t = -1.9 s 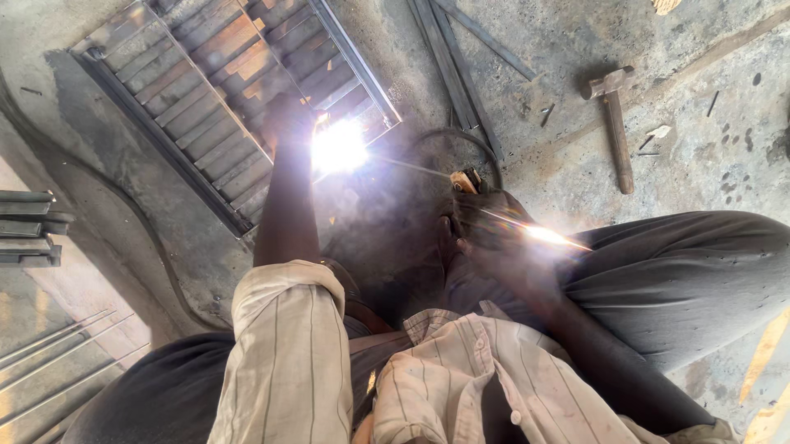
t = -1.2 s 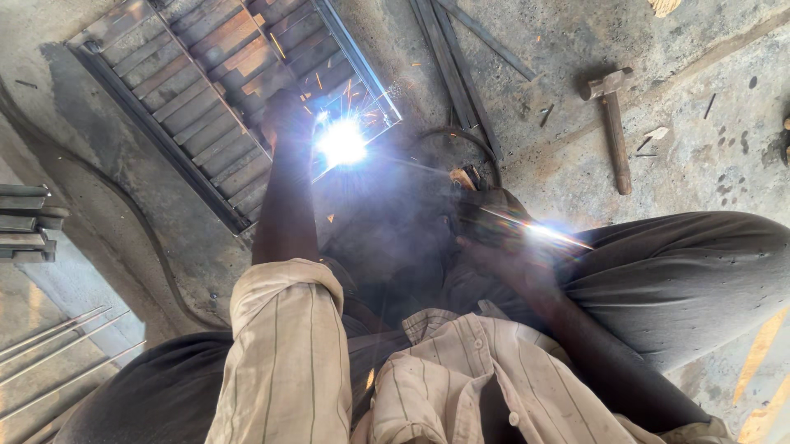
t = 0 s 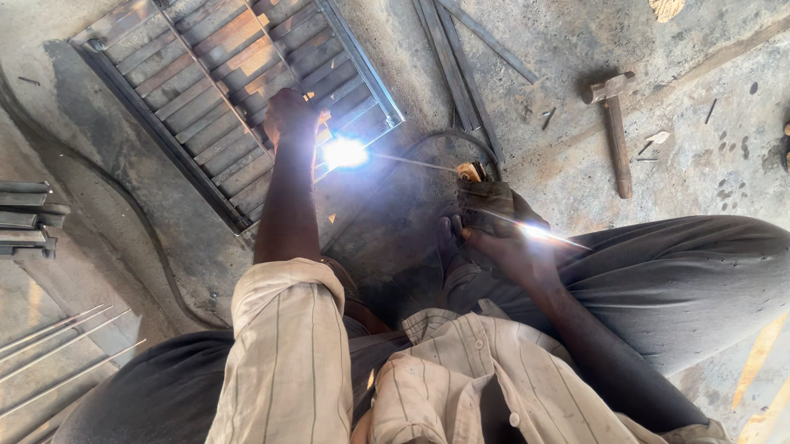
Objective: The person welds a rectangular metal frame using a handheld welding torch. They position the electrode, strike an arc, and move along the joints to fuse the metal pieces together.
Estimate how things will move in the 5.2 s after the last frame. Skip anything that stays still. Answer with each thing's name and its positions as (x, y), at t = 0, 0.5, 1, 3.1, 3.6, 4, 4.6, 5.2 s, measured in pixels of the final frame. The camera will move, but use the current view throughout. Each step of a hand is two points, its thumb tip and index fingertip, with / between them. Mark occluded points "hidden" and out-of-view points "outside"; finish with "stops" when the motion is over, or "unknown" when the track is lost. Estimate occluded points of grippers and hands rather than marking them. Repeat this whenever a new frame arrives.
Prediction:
cloth-wrapped welding electrode holder with rod: (484, 201) (478, 198) (477, 195) (402, 270) (390, 280) (384, 272) (388, 266) (391, 266)
left hand: (325, 112)/(304, 111) (322, 111)/(302, 105) (329, 112)/(304, 108) (3, 150)/outside (177, 225)/(151, 224) (207, 279)/(175, 274) (211, 286)/(179, 278) (213, 282)/(181, 278)
right hand: (468, 239)/(469, 223) (462, 235)/(489, 184) (459, 233)/(489, 184) (421, 298)/(420, 244) (410, 310)/(396, 249) (406, 306)/(394, 241) (407, 298)/(396, 236) (408, 298)/(404, 239)

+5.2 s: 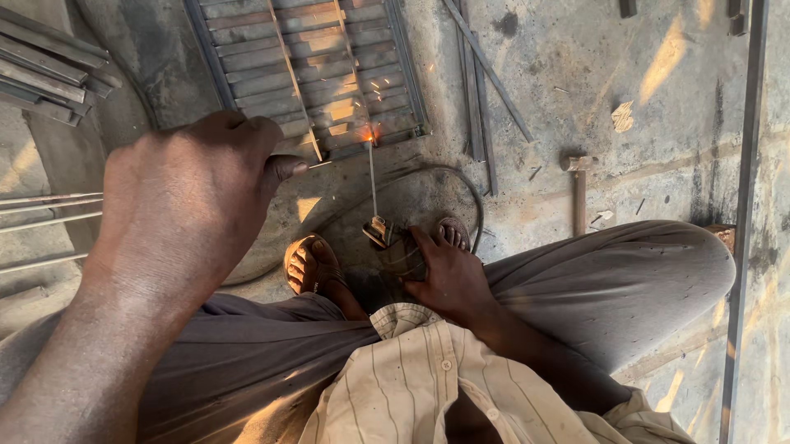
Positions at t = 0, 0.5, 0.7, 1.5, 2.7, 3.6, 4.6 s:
cloth-wrapped welding electrode holder with rod: (396, 249) (400, 246) (400, 246) (402, 240) (327, 269) (337, 260) (339, 258)
left hand: (291, 171)/(256, 160) (286, 170)/(250, 159) (281, 169)/(251, 155) (288, 170)/(250, 155) (296, 155)/(258, 142) (285, 149)/(257, 128) (293, 151)/(254, 131)
right hand: (405, 283)/(415, 227) (402, 280)/(413, 227) (405, 283)/(413, 228) (401, 273)/(416, 217) (338, 305)/(339, 232) (340, 298)/(352, 230) (349, 292)/(353, 235)

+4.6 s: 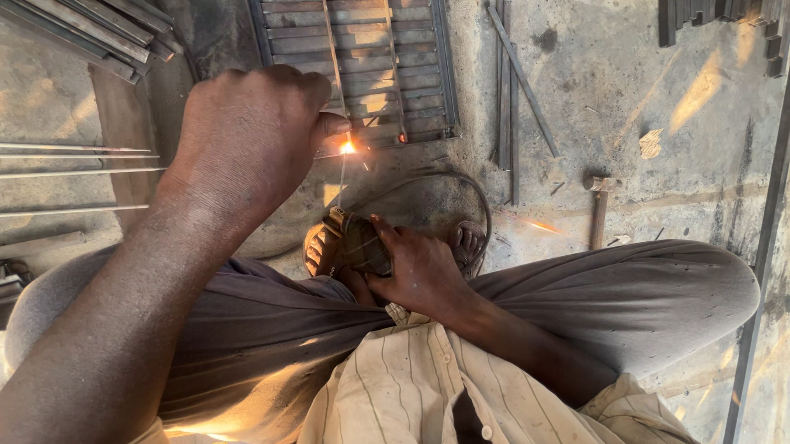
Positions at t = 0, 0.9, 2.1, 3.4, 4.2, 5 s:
cloth-wrapped welding electrode holder with rod: (360, 243) (363, 235) (365, 229) (416, 213) (421, 212) (423, 211)
left hand: (338, 128)/(303, 105) (331, 126)/(305, 105) (322, 119)/(301, 105) (312, 132)/(282, 108) (315, 136)/(285, 108) (318, 138)/(287, 114)
right hand: (366, 277)/(376, 223) (370, 269)/(384, 211) (374, 264)/(380, 202) (428, 222)/(418, 216) stops

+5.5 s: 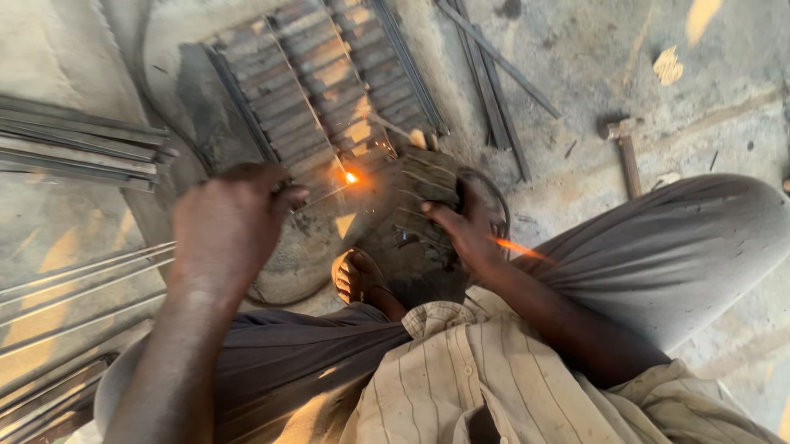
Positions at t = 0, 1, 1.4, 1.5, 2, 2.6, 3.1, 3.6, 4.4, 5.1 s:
cloth-wrapped welding electrode holder with rod: (426, 179) (290, 118) (287, 125) (289, 124) (282, 122) (296, 110) stops
left hand: (310, 198)/(280, 193) (495, 271)/(503, 263) (452, 236)/(461, 229) (446, 239)/(450, 232) (390, 230)/(396, 211) (443, 228)/(452, 225) (443, 230)/(449, 224) stops
right hand: (427, 206)/(436, 176) (311, 145)/(297, 88) (308, 154)/(298, 98) (309, 155)/(300, 99) (302, 148)/(291, 94) (313, 137)/(306, 82) (313, 135)/(309, 87) (313, 133)/(315, 86) stops

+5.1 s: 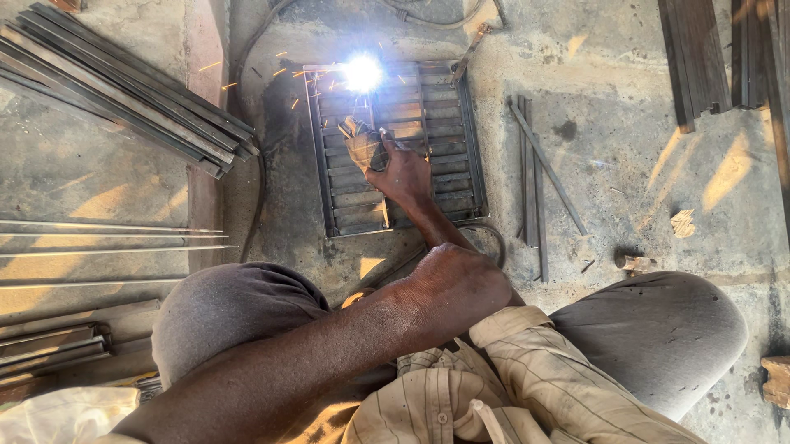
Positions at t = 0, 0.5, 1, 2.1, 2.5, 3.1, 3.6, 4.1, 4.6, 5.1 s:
cloth-wrapped welding electrode holder with rod: (363, 147) (364, 147) (364, 146) (366, 144) (388, 136) (403, 130) stops
left hand: (481, 307)/(483, 304) (481, 307)/(485, 305) (480, 307)/(481, 303) (474, 305)/(475, 301) (463, 308)/(462, 305) (456, 305)/(457, 296) stops
right hand: (366, 171)/(385, 130) (366, 170)/(385, 135) (366, 170)/(384, 133) (367, 164)/(380, 131) (385, 159)/(407, 121) (400, 154)/(424, 118) stops

